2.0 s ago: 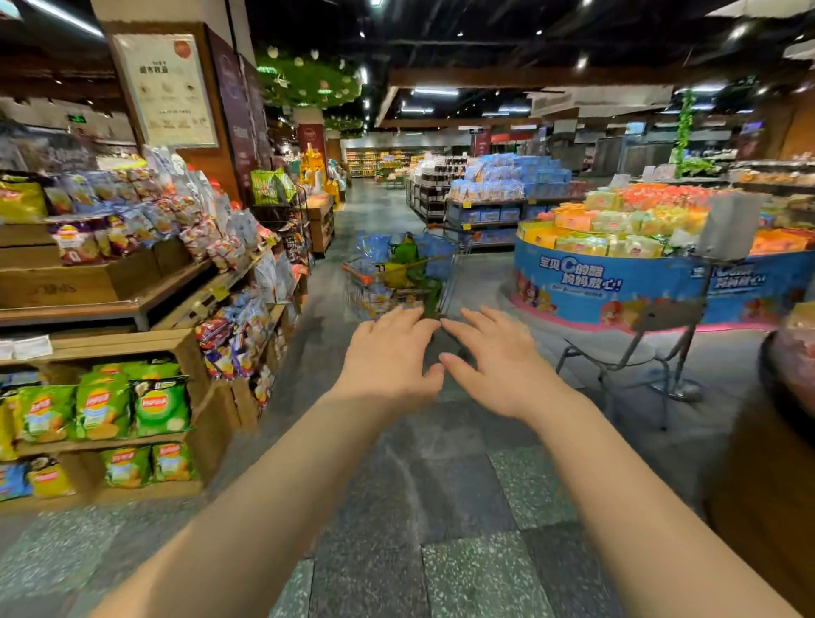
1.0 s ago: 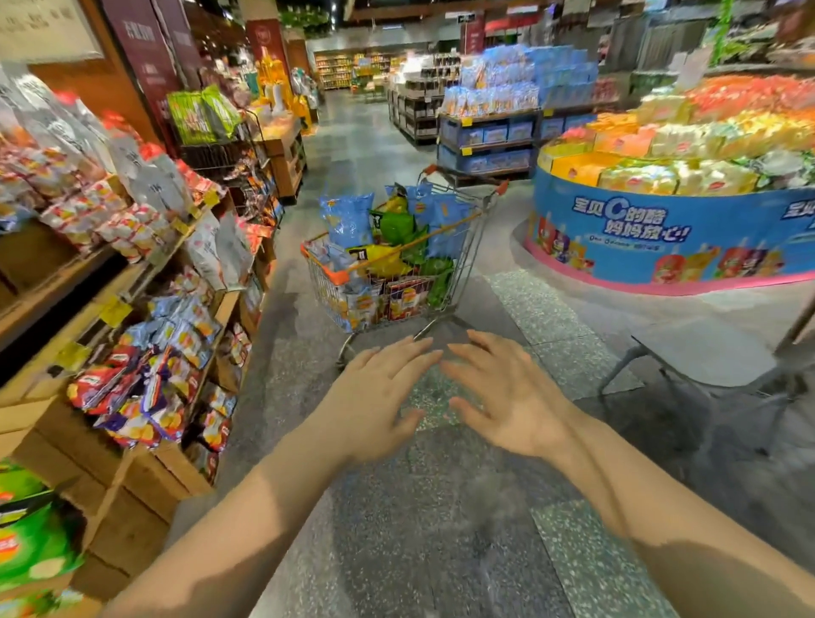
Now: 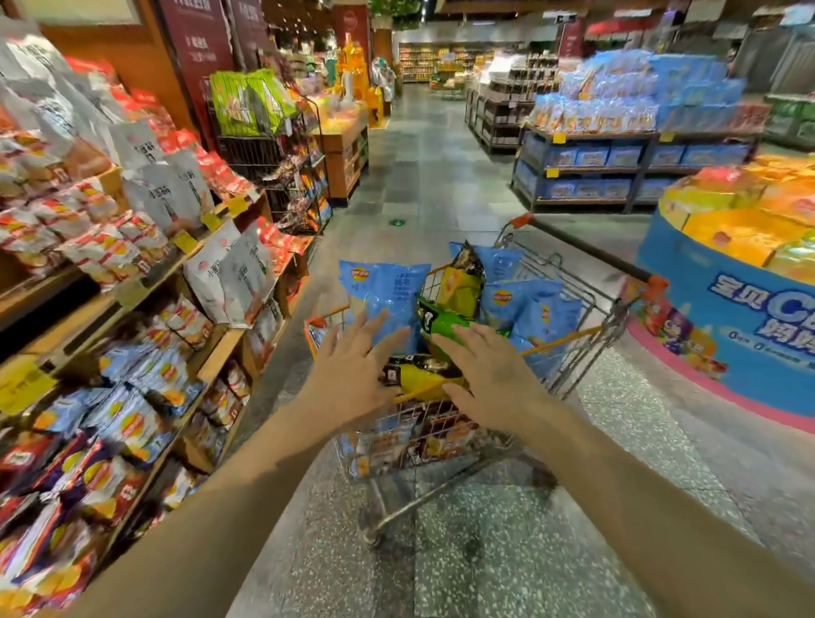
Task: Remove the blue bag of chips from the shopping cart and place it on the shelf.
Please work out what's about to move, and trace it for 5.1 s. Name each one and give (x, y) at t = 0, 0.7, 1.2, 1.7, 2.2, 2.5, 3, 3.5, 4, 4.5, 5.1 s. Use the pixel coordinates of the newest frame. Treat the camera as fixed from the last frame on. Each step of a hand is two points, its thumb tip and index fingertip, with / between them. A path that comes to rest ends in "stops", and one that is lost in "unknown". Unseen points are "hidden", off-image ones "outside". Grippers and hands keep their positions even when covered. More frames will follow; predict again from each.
blue Lay's lime chips bag: (382, 301) (382, 301) (382, 301) (387, 303) (378, 273) (359, 299) (350, 314) (336, 309) (314, 309) (304, 313) (311, 307)
left hand: (401, 382)/(406, 316) (383, 308)/(379, 262) (379, 328)/(375, 282) (392, 315)/(371, 279) (392, 277)/(360, 256) (355, 299)/(332, 274) (340, 307)/(309, 299) (337, 295)/(318, 296) (289, 296)/(284, 293) (340, 327)/(273, 323) (340, 335)/(291, 311)
right hand: (441, 377)/(435, 324) (407, 295)/(402, 256) (397, 318)/(390, 276) (398, 304)/(402, 267) (380, 253)/(384, 220) (353, 274)/(349, 237) (357, 329)/(346, 283) (344, 331)/(335, 284) (345, 327)/(332, 278) (335, 342)/(326, 292) (338, 335)/(335, 287)

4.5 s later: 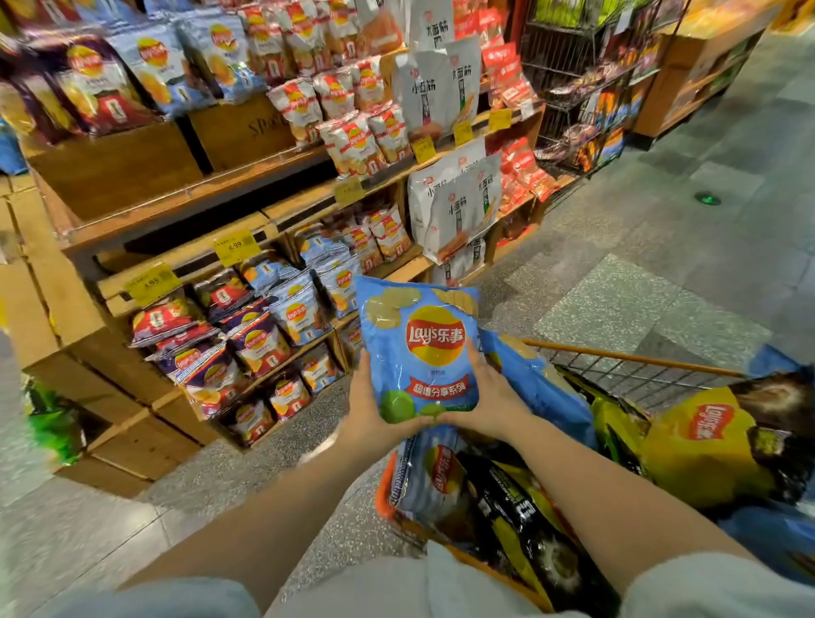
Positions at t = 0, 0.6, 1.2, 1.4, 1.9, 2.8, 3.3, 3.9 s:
blue Lay's lime chips bag: (420, 349) (432, 348) (296, 315) (165, 339) outside outside outside outside
left hand: (437, 416)/(370, 346) (431, 424)/(389, 351) (305, 419)/(226, 341) (179, 459)/(54, 379) outside outside outside outside
right hand: (430, 417)/(467, 334) (438, 412)/(484, 335) (332, 386)/(368, 291) (218, 423)/(251, 312) outside outside outside outside

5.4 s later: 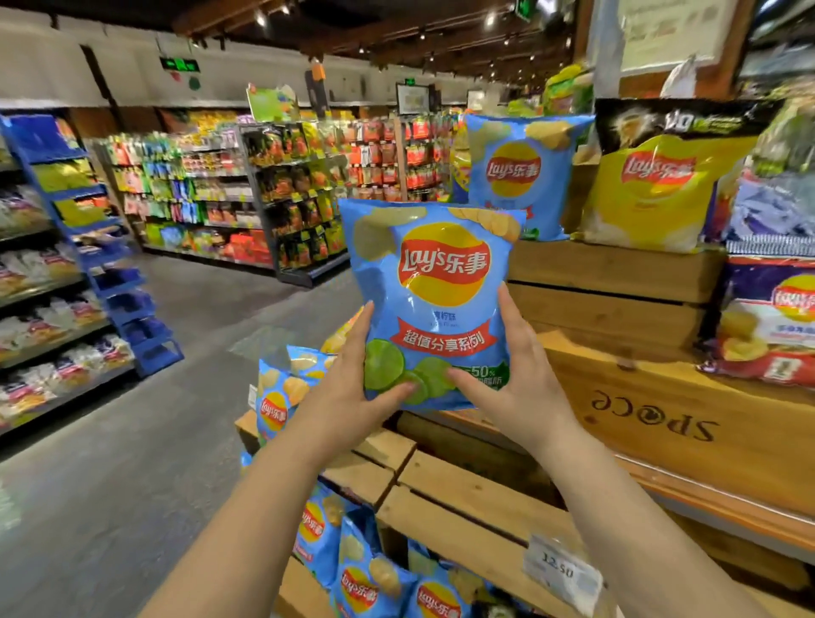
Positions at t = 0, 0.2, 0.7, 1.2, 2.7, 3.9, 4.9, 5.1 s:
blue Lay's lime chips bag: (434, 301) (436, 264) (471, 223) (514, 241) (501, 268) (491, 270) stops
left hand: (424, 379)/(371, 295) (423, 333)/(386, 259) (448, 280)/(428, 222) (492, 297)/(485, 239) (494, 298)/(493, 262) (493, 310)/(480, 257) (564, 353)/(554, 293) (656, 390)/(649, 316)
right hand: (447, 369)/(492, 288) (446, 324)/(489, 250) (471, 283)/(500, 222) (509, 294)/(534, 239) (505, 302)/(527, 269) (518, 315)/(558, 292) (572, 353)/(616, 322) (656, 389)/(719, 352)

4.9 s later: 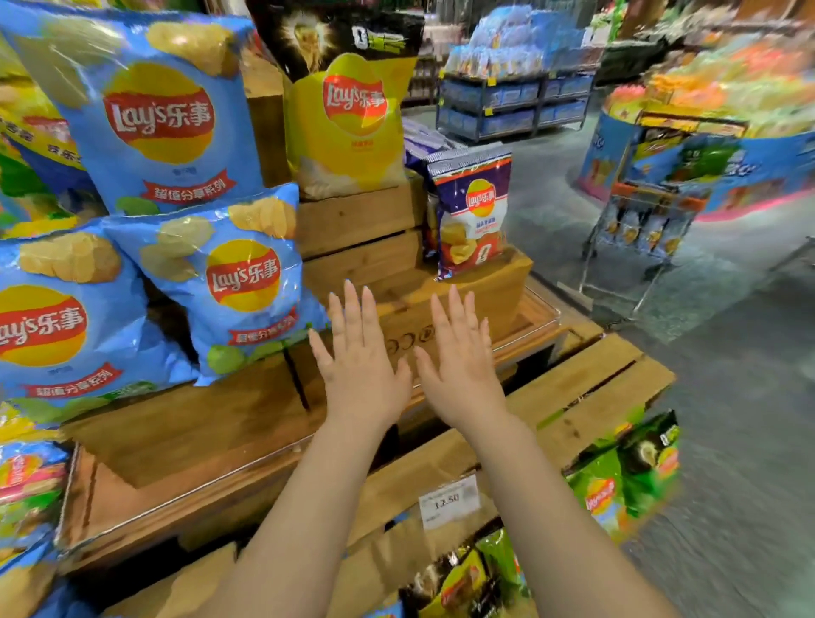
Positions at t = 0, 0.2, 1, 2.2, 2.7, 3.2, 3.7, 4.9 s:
left hand: (405, 343)/(355, 281) (509, 332)/(470, 267) outside outside outside outside (807, 145)/(787, 125) (677, 152)/(673, 130)
right hand: (417, 338)/(435, 284) (516, 333)/(536, 276) outside outside outside outside (800, 152)/(793, 131) (661, 157)/(649, 148)

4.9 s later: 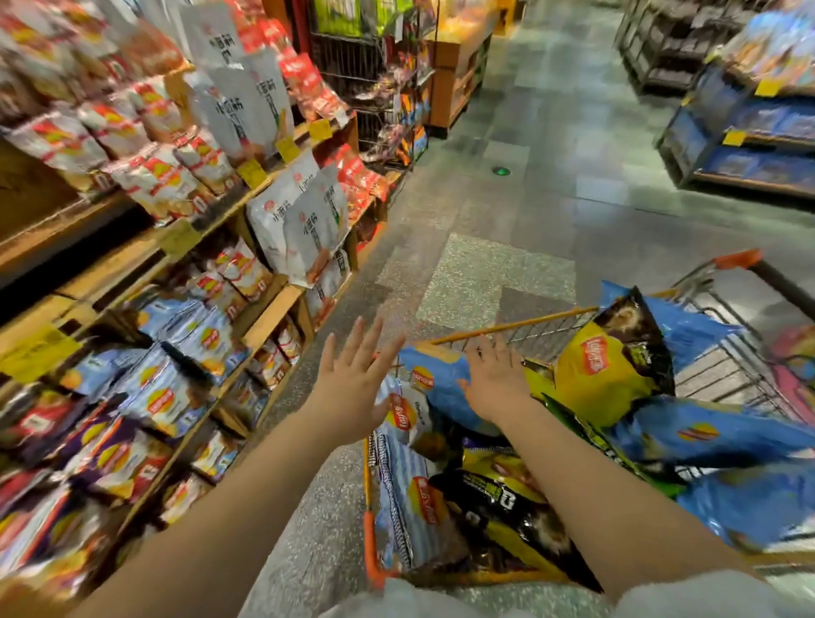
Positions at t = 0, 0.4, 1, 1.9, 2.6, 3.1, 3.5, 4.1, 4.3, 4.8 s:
blue Lay's lime chips bag: (448, 385) (456, 378) (435, 350) (372, 363) (359, 355) (352, 352) (333, 351) outside outside hidden
left hand: (397, 393)/(400, 330) (406, 422)/(405, 350) (503, 449)/(424, 351) (346, 358)/(318, 328) (386, 384)/(313, 355) (401, 393)/(318, 357) (377, 419)/(304, 364) outside outside unknown
right hand: (460, 375)/(472, 335) (487, 366)/(472, 348) (455, 325)/(457, 344) (389, 403)/(407, 338) (384, 398)/(391, 328) (397, 411)/(397, 326) (373, 415)/(386, 322) (119, 579)/(100, 442) outside outside

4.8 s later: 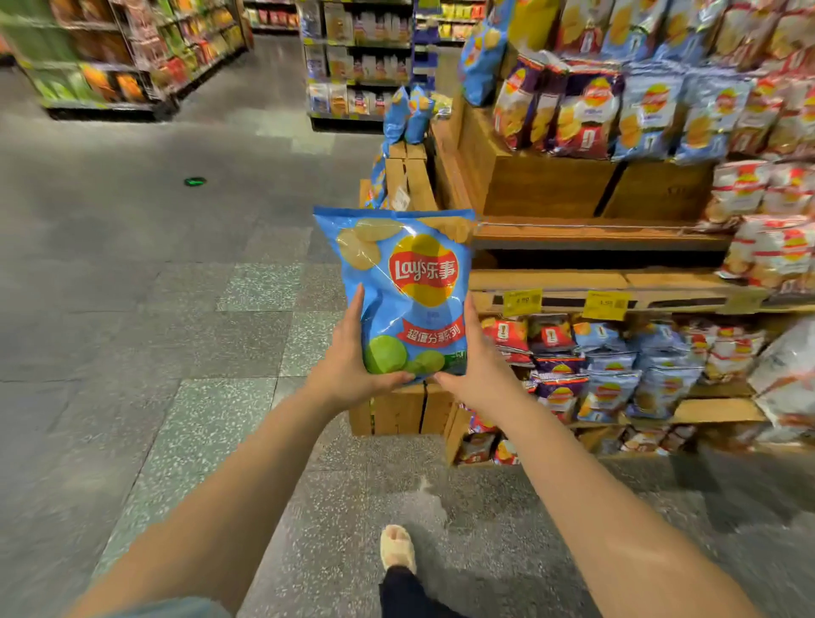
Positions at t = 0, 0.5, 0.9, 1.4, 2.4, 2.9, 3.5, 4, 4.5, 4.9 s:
blue Lay's lime chips bag: (407, 292) (328, 162) (265, 139) (264, 92) (321, 55) (354, 58) (418, 58) (437, 74) (444, 97) (443, 96)
left hand: (415, 376)/(361, 281) (335, 224)/(289, 150) (267, 187)/(229, 127) (258, 132)/(238, 80) (306, 78)/(306, 44) (336, 74)/(344, 45) (395, 71)/(415, 50) (417, 82)/(442, 63) (429, 105)/(447, 98) (426, 100)/(445, 89)
right hand: (429, 370)/(468, 288) (347, 227)/(375, 166) (280, 187)/(303, 147) (272, 137)/(291, 98) (315, 86)/(337, 67) (346, 84)/(365, 73) (407, 79)/(422, 75) (425, 92)/(432, 88) (432, 100)/(438, 101) (435, 103)/(438, 108)

